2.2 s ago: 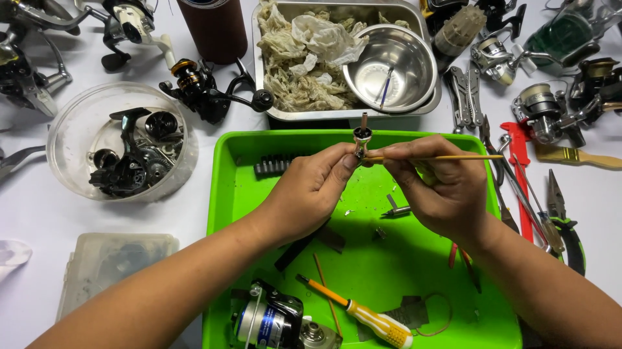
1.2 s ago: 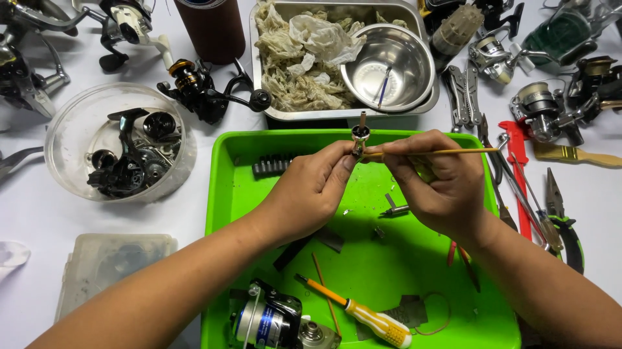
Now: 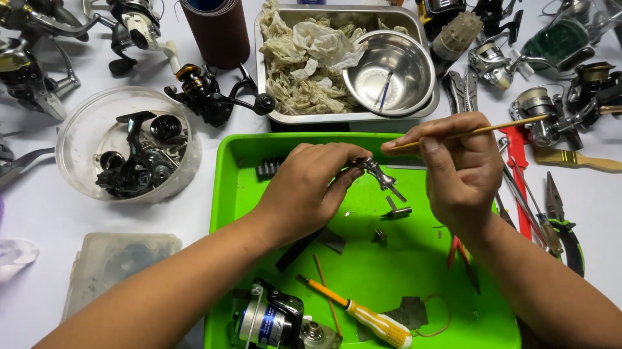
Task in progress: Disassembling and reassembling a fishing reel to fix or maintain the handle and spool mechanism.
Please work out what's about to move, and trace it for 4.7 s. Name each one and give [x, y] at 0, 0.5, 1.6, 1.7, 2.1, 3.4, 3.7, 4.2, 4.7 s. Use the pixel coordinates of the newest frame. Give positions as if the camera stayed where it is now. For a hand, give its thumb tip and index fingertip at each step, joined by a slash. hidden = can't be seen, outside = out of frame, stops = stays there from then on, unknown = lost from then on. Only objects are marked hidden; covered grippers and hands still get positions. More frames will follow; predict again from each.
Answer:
silver reel crank handle with black knob: [371, 168] [367, 172] [354, 169] [354, 169] [353, 169] [353, 178] stops
thin wooden stick: [466, 133] [459, 150] [435, 171] [432, 170] [429, 176] [430, 165] [429, 160] [424, 158] [426, 153]
left hand: [358, 173]/[367, 160] [356, 172]/[366, 160] [348, 169]/[367, 158] [348, 169]/[367, 158] [355, 179]/[372, 164] [356, 181]/[371, 170] stops
right hand: [428, 140]/[431, 134] [416, 159]/[415, 153] [381, 174]/[393, 165] [378, 173]/[389, 164] [382, 174]/[383, 167] [378, 172]/[385, 167] [376, 167]/[389, 160] [375, 166]/[389, 162] [377, 164]/[394, 159]

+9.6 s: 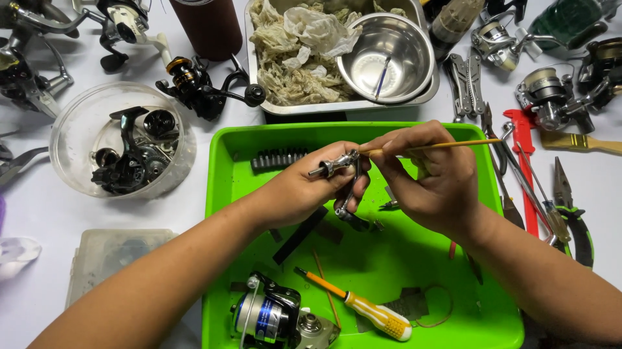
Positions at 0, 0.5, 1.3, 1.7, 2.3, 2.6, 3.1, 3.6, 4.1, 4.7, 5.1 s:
silver reel crank handle with black knob: [350, 167] [350, 169] [337, 156] [337, 157] [333, 143] [339, 153] [349, 165] stops
thin wooden stick: [431, 146] [429, 153] [449, 131] [381, 46] [324, 30] [360, 18] [450, 132] [443, 162] [439, 167] [439, 165] [431, 169]
left hand: [353, 172]/[375, 164] [353, 174]/[371, 169] [343, 148]/[356, 143] [346, 157]/[357, 150] [335, 149]/[354, 152] [345, 164]/[366, 163] [356, 176]/[376, 183] [357, 181]/[369, 187] stops
right hand: [376, 156]/[393, 150] [375, 163]/[391, 156] [389, 145]/[407, 138] [347, 80]/[346, 74] [320, 70]/[319, 66] [332, 55]/[332, 50] [393, 152]/[394, 146] [388, 177]/[398, 167] [383, 181]/[393, 171] [385, 179]/[395, 170] [377, 185]/[386, 173]

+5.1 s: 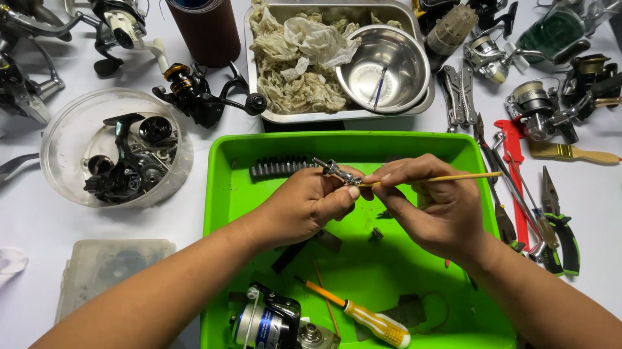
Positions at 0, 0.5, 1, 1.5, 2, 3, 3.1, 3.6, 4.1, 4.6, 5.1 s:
silver reel crank handle with black knob: [346, 177] [347, 175] [345, 174] [346, 173] [348, 175] [340, 186] [336, 185] [323, 174] [328, 163] [348, 158] [351, 146]
thin wooden stick: [431, 179] [441, 184] [421, 197] [428, 198] [437, 195] [448, 196] [448, 197] [449, 196] [425, 177] [359, 26] [370, 90]
crumpled white tissue: [318, 43] [318, 43] [318, 43] [318, 43] [318, 43] [318, 43] [318, 43] [318, 43] [318, 43] [317, 41] [321, 79]
left hand: [357, 192]/[368, 196] [357, 192]/[371, 194] [357, 187]/[361, 200] [357, 187]/[340, 208] [358, 188]/[354, 204] [353, 200]/[353, 207] [350, 200]/[348, 209] [359, 179]/[324, 203] [352, 169]/[366, 155] [336, 169]/[349, 157] [337, 163]/[343, 143]
right hand: [378, 195]/[387, 183] [384, 189]/[396, 183] [369, 193]/[375, 191] [372, 193]/[381, 192] [380, 191]/[392, 190] [385, 193]/[393, 194] [387, 194]/[393, 194] [384, 191]/[394, 193] [427, 154]/[401, 155] [355, 48]/[360, 39] [350, 96]/[347, 92]

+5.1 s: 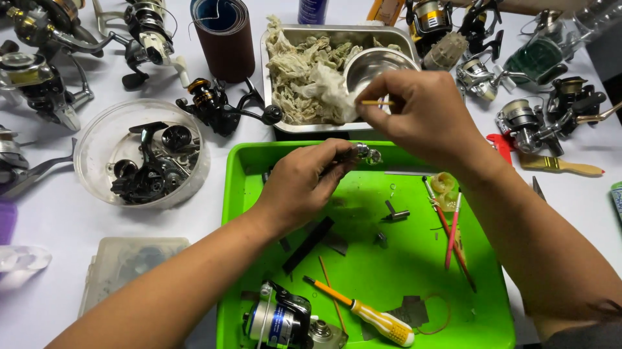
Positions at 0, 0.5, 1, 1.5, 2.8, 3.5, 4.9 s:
silver reel crank handle with black knob: [362, 152] [363, 154] [369, 157] [367, 157] [352, 162] [352, 157] [358, 170]
thin wooden stick: [379, 103] [400, 156] [399, 151] [403, 140] [423, 142] [411, 138] hidden
crumpled white tissue: [336, 92] [342, 117] [343, 115] [344, 115] [346, 115] [343, 125] [307, 42]
left hand: [348, 167]/[355, 150] [353, 170]/[359, 156] [351, 166]/[360, 148] [348, 166]/[360, 150] [350, 161]/[368, 166] [354, 160]/[351, 196] [347, 168]/[370, 155]
right hand: [361, 108]/[358, 105] [362, 163]/[361, 139] [369, 156]/[370, 143] [367, 162]/[367, 147] [378, 139]/[376, 127] [362, 157]/[358, 144] [365, 153]/[362, 133]

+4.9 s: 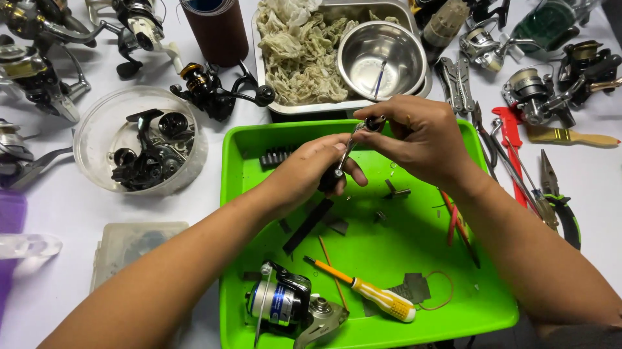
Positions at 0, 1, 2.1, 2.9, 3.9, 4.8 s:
silver reel crank handle with black knob: [350, 147] [349, 115] [275, 165] [264, 198] [264, 198] hidden
thin wooden stick: hidden [422, 111] [309, 112] [388, 218] [399, 244] [399, 244]
spinning reel with blue and silver spool: [291, 302] [291, 302] [291, 302] [291, 302] [300, 292] [322, 115]
left hand: [342, 148]/[367, 134] [336, 141]/[350, 111] [246, 92]/[289, 124] [309, 116]/[321, 141] [304, 109]/[323, 134] [329, 122]/[326, 102]
right hand: [359, 131]/[356, 110] [370, 127]/[368, 107] [289, 145]/[285, 130] [399, 228]/[392, 210] [320, 291]/[294, 267] [376, 154]/[345, 134]

